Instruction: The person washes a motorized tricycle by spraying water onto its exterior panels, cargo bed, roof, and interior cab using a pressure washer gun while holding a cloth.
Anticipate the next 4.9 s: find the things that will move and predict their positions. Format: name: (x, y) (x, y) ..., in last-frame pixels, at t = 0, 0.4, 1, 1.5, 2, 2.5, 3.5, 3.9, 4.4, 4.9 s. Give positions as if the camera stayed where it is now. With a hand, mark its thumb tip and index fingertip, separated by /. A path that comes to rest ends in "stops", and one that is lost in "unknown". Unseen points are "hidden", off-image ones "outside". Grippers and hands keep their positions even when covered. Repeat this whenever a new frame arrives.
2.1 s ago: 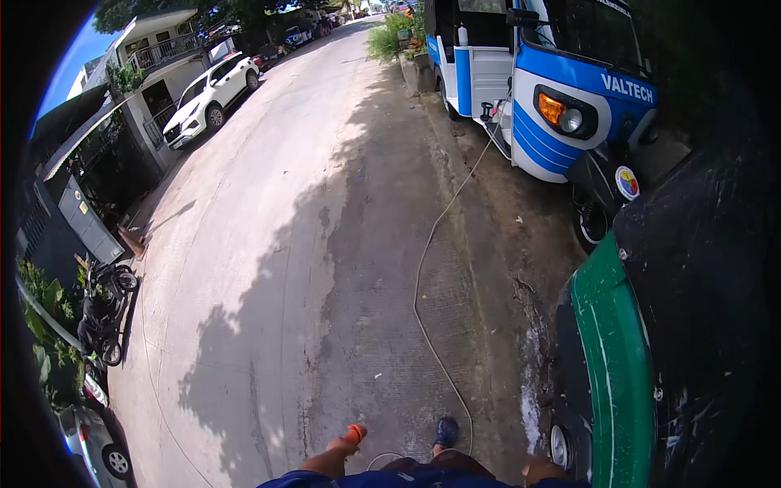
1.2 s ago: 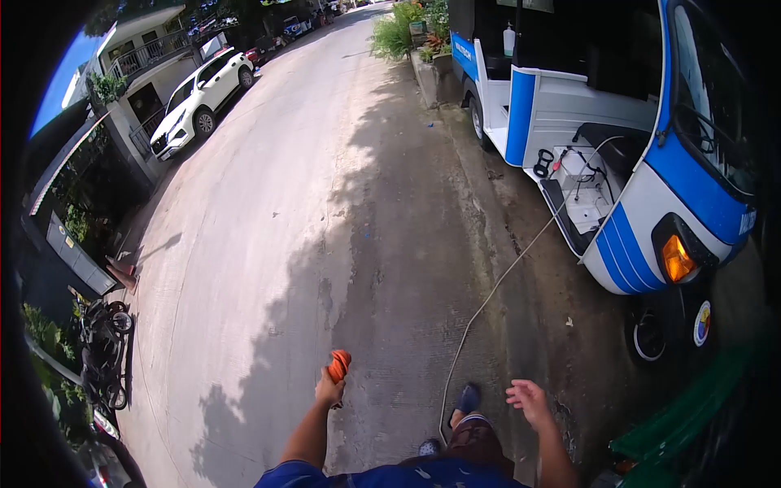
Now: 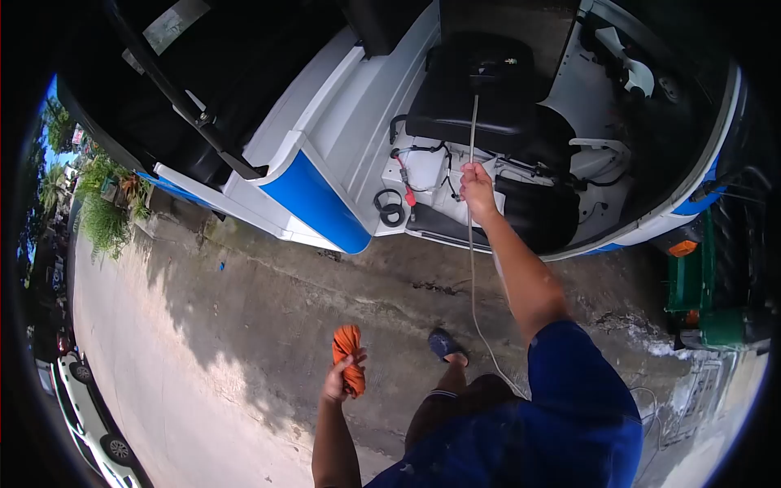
orange cloth: (349, 359) (454, 315) outside (391, 381) (372, 378) (356, 379) (491, 370) (497, 373) (484, 359) (508, 361)
black pressure washer gun with hose: hidden (470, 310) outside outside hidden hidden outside outside outside (683, 469)
left hand: (352, 358)/(362, 352) (452, 312)/(464, 315) outside (390, 401)/(390, 390) (372, 393)/(368, 382) (364, 391)/(359, 377) (483, 377)/(483, 359) (489, 371)/(492, 360) (493, 350)/(486, 337) (514, 358)/(506, 346)
right hand: (464, 167)/(461, 173) (484, 453)/(477, 457) outside outside unknown

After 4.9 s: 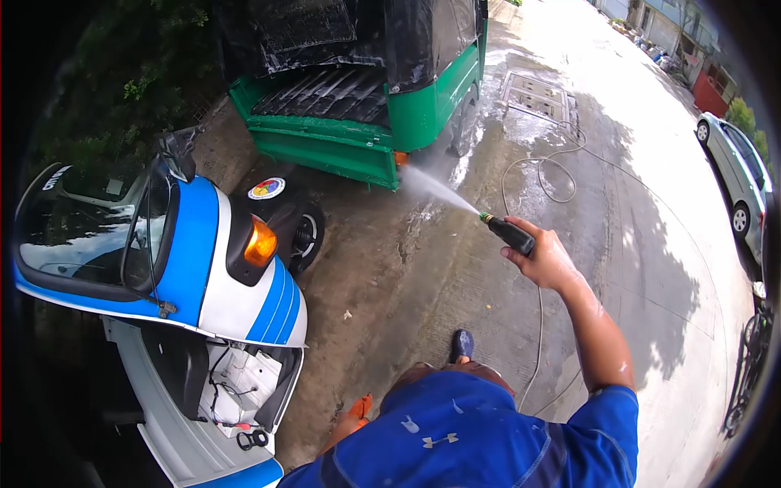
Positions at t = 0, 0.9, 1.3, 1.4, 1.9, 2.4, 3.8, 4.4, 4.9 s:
orange cloth: (360, 410) (344, 242) (404, 209) (393, 203) (569, 241) (438, 187) (181, 329) (179, 342) (173, 336)
black pressure washer gun with hose: (511, 235) (430, 161) (405, 130) (421, 138) (474, 179) (491, 116) outside outside outside
left hand: (355, 407)/(348, 408) (326, 255)/(350, 241) (412, 222)/(401, 198) (425, 225)/(417, 201) (567, 278)/(588, 233) (393, 221)/(398, 199) (162, 375)/(155, 344) (181, 301)/(188, 317) (167, 300)/(187, 309)
right hand: (505, 254)/(507, 220) (435, 178)/(425, 149) (408, 141)/(403, 121) (421, 150)/(420, 134) (470, 188)/(473, 177) (493, 127)/(487, 106) unknown

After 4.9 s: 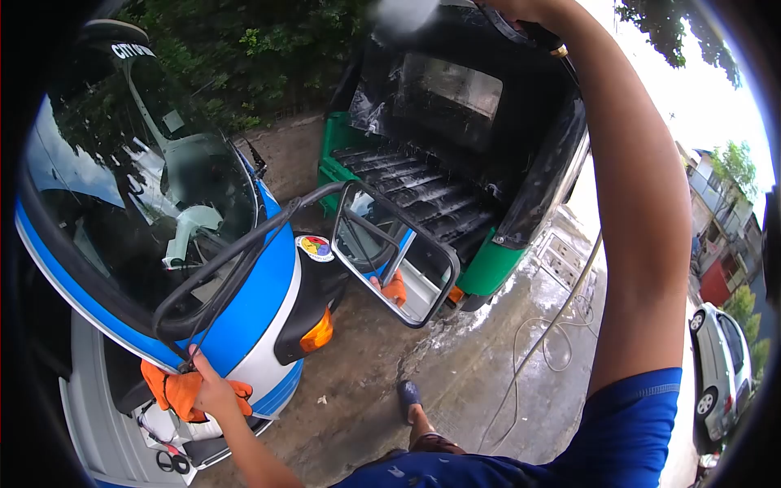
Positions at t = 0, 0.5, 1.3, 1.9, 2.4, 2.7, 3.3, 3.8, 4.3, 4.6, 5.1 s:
orange cloth: (183, 392) (184, 391) (189, 397) (189, 397) (188, 401) (185, 394) (192, 395) (225, 394) (257, 391) (247, 400) (233, 400)
black pressure washer gun with hose: (525, 22) (644, 39) outside (353, 32) (400, 47) (477, 75) (530, 272) (499, 389) (475, 447) (486, 444) (623, 366)
left hand: (193, 347)/(211, 367) (192, 348)/(199, 355) (195, 354)/(189, 362) (191, 360)/(156, 375) (195, 358)/(171, 367) (190, 353)/(167, 358) (191, 346)/(174, 351) unknown
right hand: outside outside/(614, 3) outside (352, 46)/(370, 45) (399, 63)/(418, 51) (486, 91)/(489, 68) (541, 292)/(530, 266) unknown

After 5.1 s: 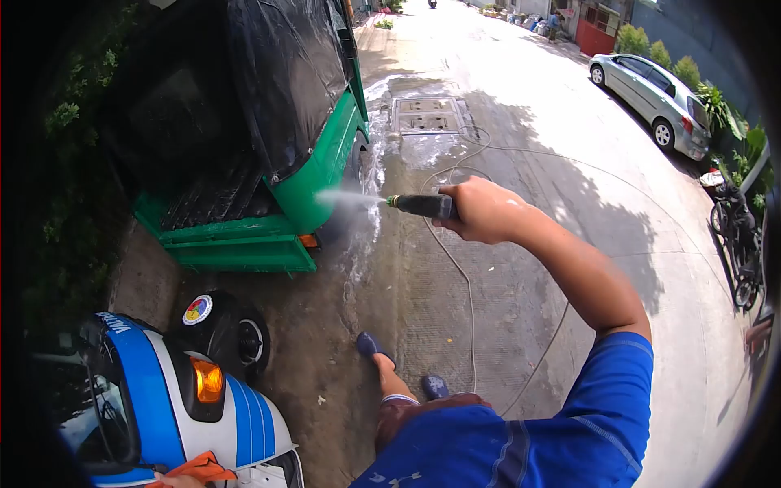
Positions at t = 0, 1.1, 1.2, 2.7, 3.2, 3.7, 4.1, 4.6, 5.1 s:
orange cloth: (199, 471) hidden hidden hidden outside (139, 485) outside hidden outside
black pressure washer gun with hose: (426, 206) (403, 302) (423, 283) hidden (439, 150) (243, 159) (208, 222) (205, 201) (224, 200)
right hand: (441, 224)/(453, 214) (411, 313)/(420, 304) (426, 298)/(435, 293) unknown

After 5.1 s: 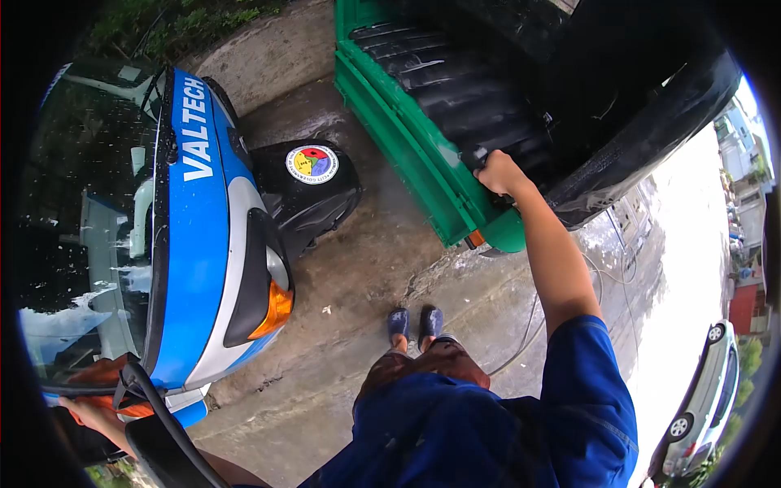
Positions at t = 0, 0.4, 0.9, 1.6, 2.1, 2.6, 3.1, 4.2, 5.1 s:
orange cloth: (104, 384) (183, 407) (348, 368) (332, 331) (333, 306) (343, 289) (332, 311) (350, 251) (355, 236)
black pressure washer gun with hose: (478, 160) (457, 101) (451, 73) (524, 0) hidden hidden hidden (513, 63) outside
right hand: (485, 176)/(491, 179) (464, 118)/(472, 122) (462, 91)/(468, 92) (536, 9)/outside outside unknown

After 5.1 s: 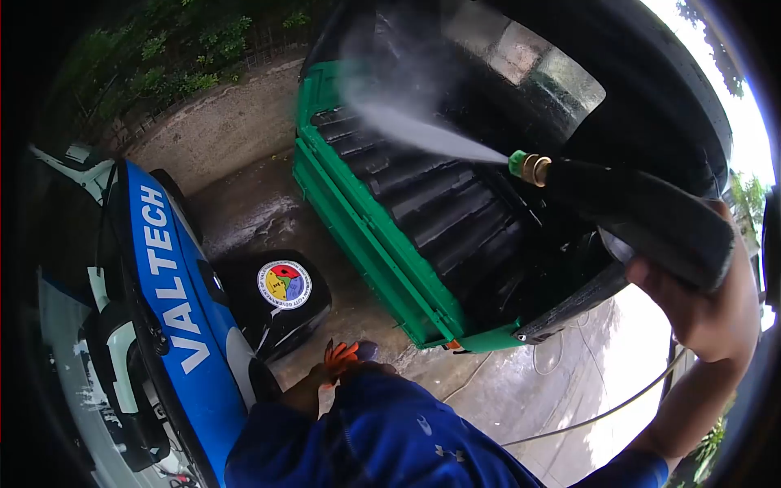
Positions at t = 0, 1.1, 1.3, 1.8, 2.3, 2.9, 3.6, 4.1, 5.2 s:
orange cloth: (339, 359) (317, 332) (329, 323) (388, 288) (328, 270) (385, 297) (359, 298) (350, 291) (331, 297)
black pressure washer gun with hose: (641, 220) (486, 224) (517, 312) (478, 322) (426, 217) (454, 394) (439, 388) (484, 335) (474, 275)
left hand: (345, 370)/(347, 356) (326, 321)/(329, 330) (338, 320)/(332, 319) (386, 288)/(391, 276) (337, 273)/(334, 267) (376, 292)/(376, 286) (351, 301)/(354, 291) (358, 289)/(349, 287) (338, 292)/(335, 289)
right hand: (645, 266)/(654, 205) (482, 245)/(489, 244) (504, 323)/(509, 325) (467, 331)/(473, 336) (429, 245)/(432, 238) (446, 398)/(445, 405) (430, 392)/(429, 401) (469, 339)/(478, 352) (469, 286)/(479, 288)

